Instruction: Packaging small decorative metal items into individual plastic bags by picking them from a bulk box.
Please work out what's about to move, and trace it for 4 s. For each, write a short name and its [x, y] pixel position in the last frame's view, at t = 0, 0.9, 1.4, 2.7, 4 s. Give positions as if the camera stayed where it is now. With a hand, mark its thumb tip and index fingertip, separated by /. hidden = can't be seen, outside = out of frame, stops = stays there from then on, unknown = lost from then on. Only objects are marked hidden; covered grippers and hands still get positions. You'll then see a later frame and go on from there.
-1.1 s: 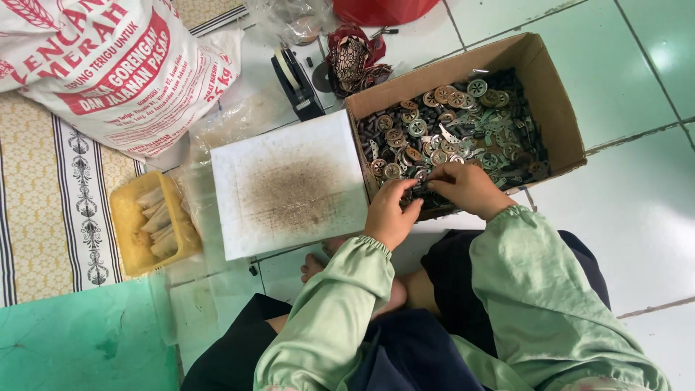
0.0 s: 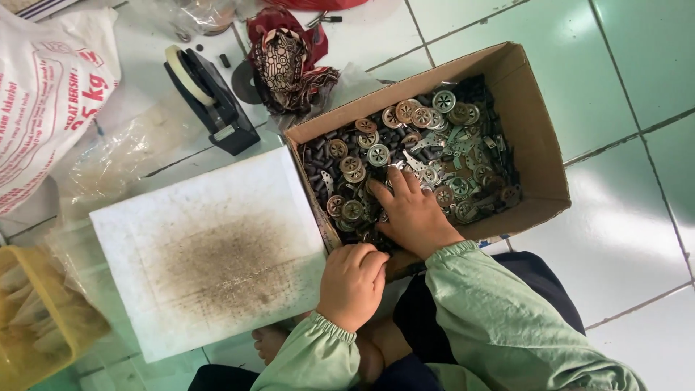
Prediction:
left hand: [381, 264]/[384, 257] [390, 254]/[389, 250] [368, 256]/[369, 255] [256, 255]/[256, 249] [407, 212]/[409, 191]
right hand: [385, 224]/[373, 179] [466, 168]/[461, 160] [420, 198]/[419, 183] [322, 247]/[320, 234] [424, 194]/[423, 189]

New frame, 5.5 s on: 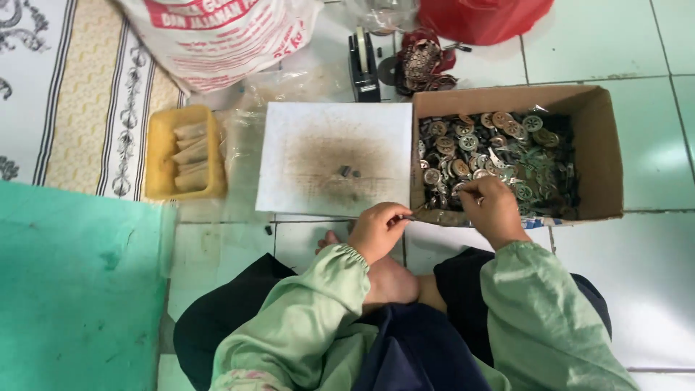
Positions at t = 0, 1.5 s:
small dark metal pieces: [408, 216] [340, 197]
left hand: [405, 220]/[408, 212] [342, 203]/[340, 197]
right hand: [460, 196]/[462, 189] [370, 197]/[370, 193]

